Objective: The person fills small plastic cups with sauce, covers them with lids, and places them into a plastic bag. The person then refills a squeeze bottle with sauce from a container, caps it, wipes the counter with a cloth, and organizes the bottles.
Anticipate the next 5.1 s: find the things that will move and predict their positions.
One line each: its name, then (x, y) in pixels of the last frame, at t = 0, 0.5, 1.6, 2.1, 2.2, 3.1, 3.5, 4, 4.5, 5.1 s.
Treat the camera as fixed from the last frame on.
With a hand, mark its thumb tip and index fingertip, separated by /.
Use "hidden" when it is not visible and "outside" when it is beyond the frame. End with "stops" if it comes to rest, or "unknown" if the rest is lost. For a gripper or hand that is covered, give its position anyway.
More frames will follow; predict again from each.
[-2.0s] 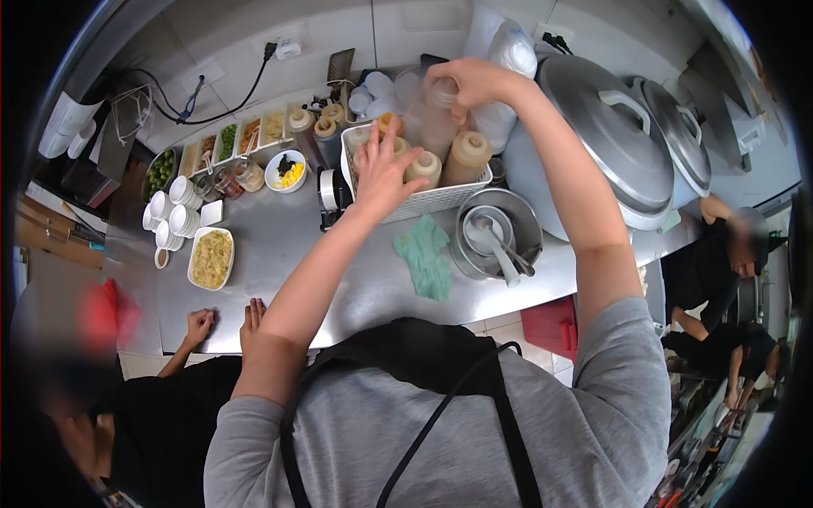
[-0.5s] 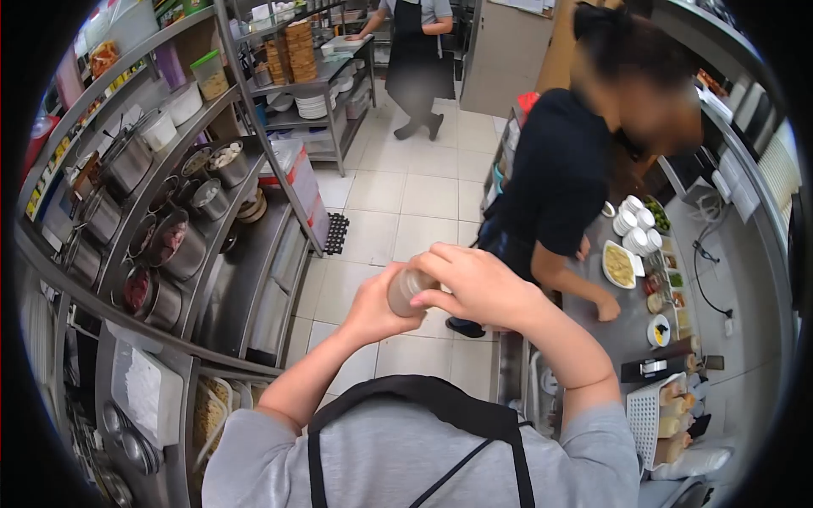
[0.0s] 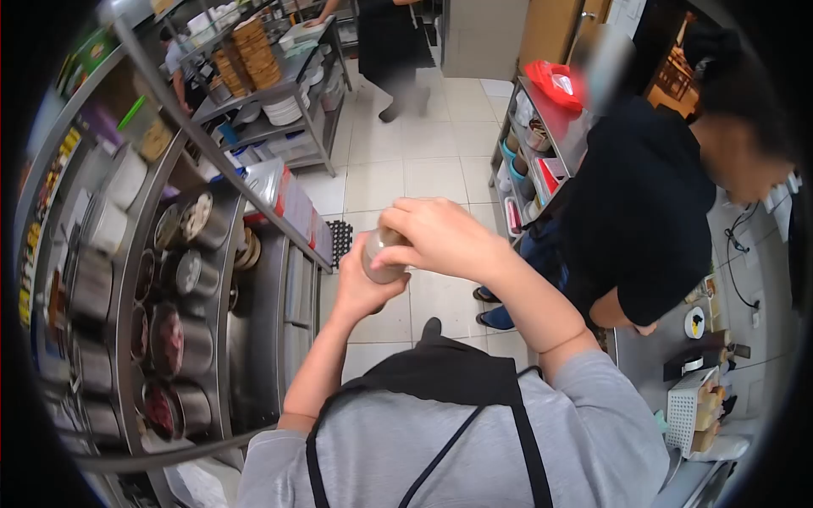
translucent squeeze bottle: (381, 258) (399, 122) (580, 111) stops
squeeze bottle cap: (386, 241) (407, 97) (587, 117) (582, 132) (582, 131) (572, 132) stops
plastic sauce pitcher: hidden hidden hidden hidden hidden hidden (511, 127) (506, 134) (502, 133) (559, 92)
metal spoon: hidden hidden hidden hidden hidden hidden hidden (509, 144) (504, 145) (560, 109)
left hand: (407, 276)/(384, 240) (417, 125)/(404, 106) (582, 105)/(589, 100) (540, 96)/(538, 98) (510, 110)/(506, 112) (516, 133)/(516, 134) (504, 131)/(507, 130) (494, 134)/(498, 136) (489, 130)/(494, 133) (549, 92)/(561, 104)
right hand: (390, 269)/(384, 230) (414, 109)/(404, 92) (589, 124)/(593, 126) (577, 133)/(589, 139) (577, 132)/(590, 139) (583, 136)/(589, 141) (584, 135)/(590, 140) (584, 136)/(590, 141) (595, 143)/(597, 147) (578, 92)/(579, 100)

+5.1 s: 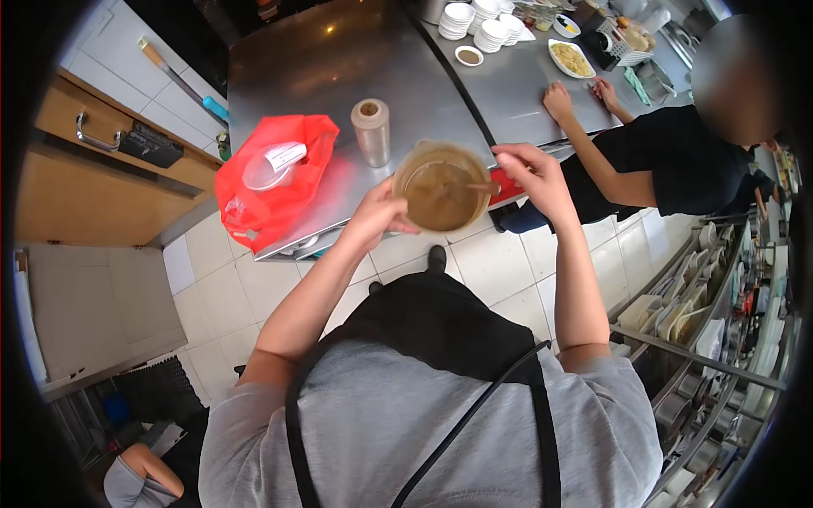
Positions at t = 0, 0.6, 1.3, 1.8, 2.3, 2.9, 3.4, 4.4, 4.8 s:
plastic sauce pitcher: (442, 188) (463, 111) (447, 105) (447, 105) (447, 105) (447, 105) (447, 105) (440, 116) (438, 60)
metal spoon: (475, 187) (461, 106) (438, 101) (458, 119) (457, 104) (440, 91) (450, 110) (461, 80) (470, 24)
left hand: (409, 207)/(416, 178) (442, 127)/(439, 116) (380, 157)/(379, 151) (327, 163)/(329, 154) (319, 163)/(321, 151) (322, 160)/(320, 149) (325, 154)/(323, 142) (392, 121)/(365, 99) (396, 122)/(371, 101)
right hand: (507, 152)/(499, 149) (472, 93)/(466, 83) (443, 96)/(437, 93) (468, 116)/(463, 114) (474, 103)/(469, 100) (441, 82)/(438, 79) (454, 109)/(451, 106) (451, 85)/(446, 83) (464, 27)/(457, 24)

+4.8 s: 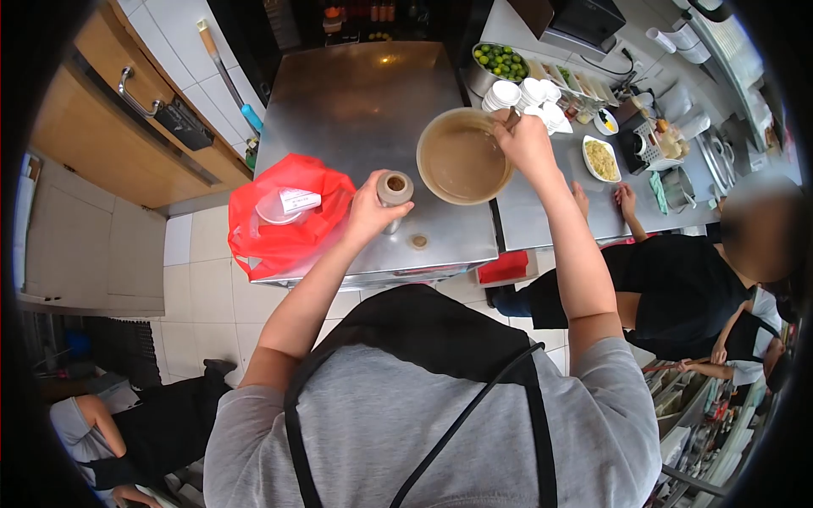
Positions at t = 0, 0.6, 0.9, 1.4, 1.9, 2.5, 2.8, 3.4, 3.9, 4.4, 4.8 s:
plastic sauce pitcher: (465, 156) (438, 120) (432, 112) (426, 111) (427, 109) (425, 106) (422, 103) (419, 103) (419, 104) (413, 106) (412, 111)
metal spoon: (507, 124) (478, 77) (471, 67) (464, 65) (460, 63) (457, 59) (454, 57) (451, 57) (449, 56) (443, 57) (447, 67)
right hand: (499, 127)/(494, 121) (479, 81)/(477, 76) (478, 67)/(472, 62) (468, 64)/(462, 51) (466, 61)/(461, 48) (465, 59)/(457, 45) (463, 58)/(455, 44) (460, 55)/(449, 41) (461, 56)/(450, 42) (455, 57)/(441, 43) (454, 62)/(445, 50)

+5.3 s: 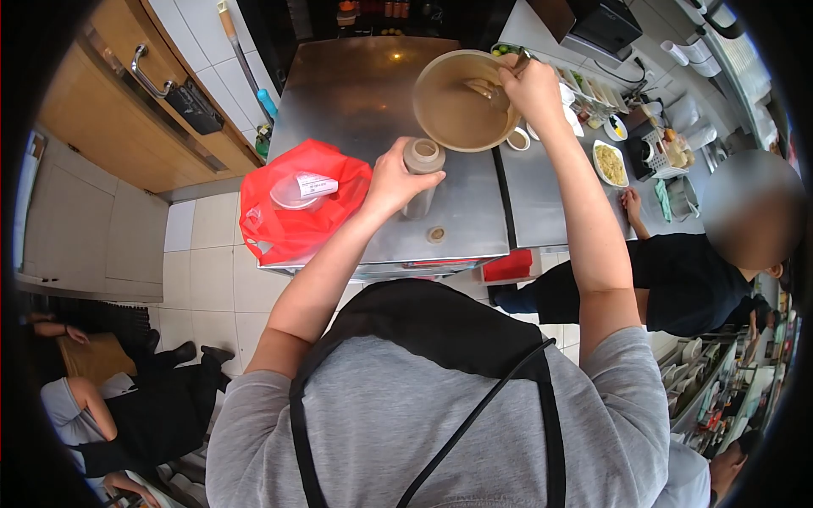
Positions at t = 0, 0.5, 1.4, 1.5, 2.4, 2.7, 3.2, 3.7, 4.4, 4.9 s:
translucent squeeze bottle: (408, 186) (400, 189) (387, 204) (386, 205) (382, 207) (380, 210) (386, 208) (396, 216) (460, 215) (610, 168)
squeeze bottle cap: (436, 234) (436, 234) (435, 214) (435, 210) (373, 177) (368, 186) (382, 190) (443, 190) (530, 195) (644, 159)
plastic sauce pitcher: (466, 102) (457, 155) stops
metal spoon: (503, 77) (495, 144) (436, 153) stops
right hand: (501, 69)/(504, 65) (484, 137)/(488, 138) (441, 224)/(434, 218) (444, 224)/(436, 216) (391, 204)/(378, 195) (383, 204)/(386, 193) (383, 209)/(390, 182) (380, 202)/(392, 178) (467, 217)/(491, 184) (603, 159)/(626, 156)

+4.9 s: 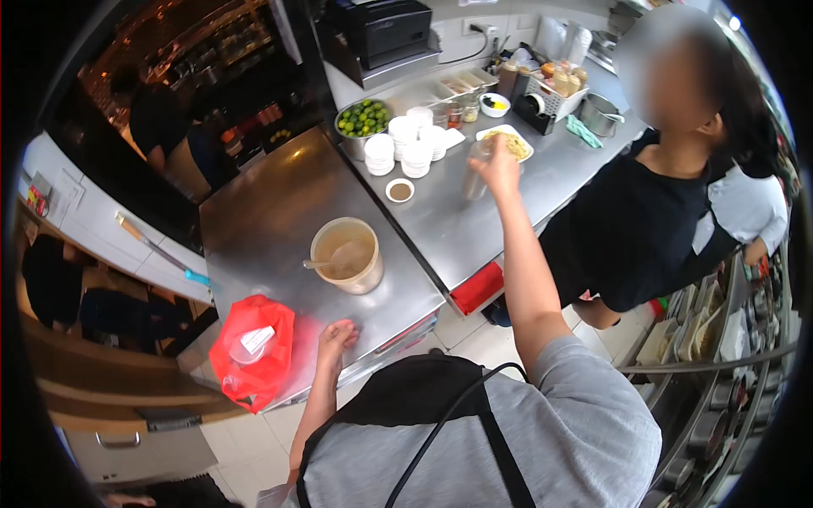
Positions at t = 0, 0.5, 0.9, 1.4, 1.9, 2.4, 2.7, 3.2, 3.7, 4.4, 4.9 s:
translucent squeeze bottle: (478, 170) (486, 163) (487, 165) (459, 218) stops
squeeze bottle cap: (486, 147) (499, 137) (503, 137) hidden hidden hidden hidden hidden hidden hidden hidden
plastic sauce pitcher: (347, 254) (347, 254) (346, 259) (333, 399) (348, 428) (329, 399) (319, 395) hidden hidden hidden hidden
metal spoon: (319, 264) (319, 264) (322, 272) (312, 415) (344, 441) hidden hidden hidden hidden hidden hidden
left hand: (349, 325)/(350, 321) (322, 278)/(321, 281) (328, 282)/(328, 271) (312, 421)/(312, 404) (348, 444)/(338, 436) (332, 410)/(323, 410) (320, 392)/(313, 397) (333, 396)/(330, 399) (332, 431)/(335, 430) (337, 429)/(328, 430) (360, 416)/(358, 421)
right hand: (471, 162)/(492, 141) (482, 146)/(503, 130) (485, 149)/(506, 129) (406, 261)/(415, 233) (360, 312)/(361, 290) (362, 314)/(363, 294) (362, 315)/(362, 294) (363, 314)/(365, 292) (394, 337)/(402, 331) (544, 411)/(549, 408) (576, 414)/(577, 416)

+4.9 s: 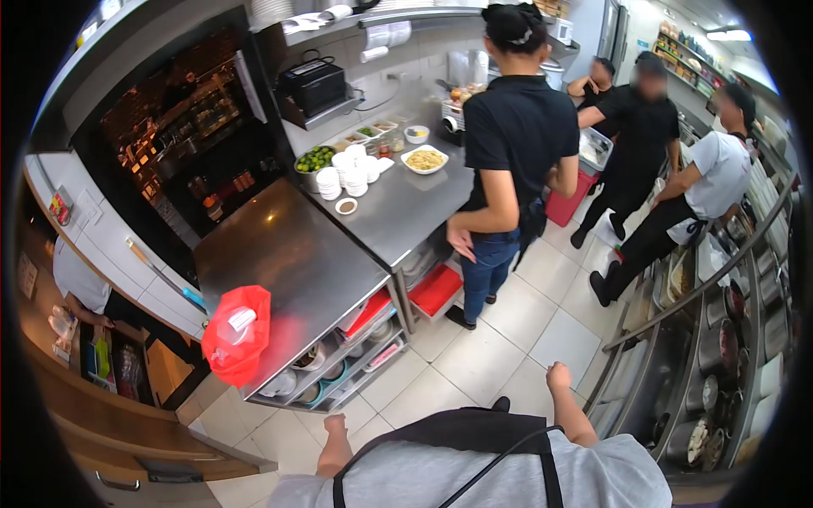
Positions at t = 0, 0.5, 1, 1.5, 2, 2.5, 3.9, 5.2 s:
green cloth: (495, 135) (495, 135) (495, 135) (495, 135) (495, 135) (495, 135) (511, 136) (542, 125)
left hand: (342, 411)/(342, 416) (448, 336)/(449, 338) (535, 289)/(535, 287) (605, 217)/(603, 218) (581, 199)/(579, 199) (552, 185)/(549, 186) (530, 170)/(526, 172) (540, 126)/(536, 124)
right hand: (550, 367)/(553, 369) (626, 377)/(626, 381) (631, 330)/(636, 325) (633, 312)/(634, 313) (614, 195)/(613, 195) (549, 153)/(545, 148) (512, 147)/(503, 139) (539, 119)/(533, 125)

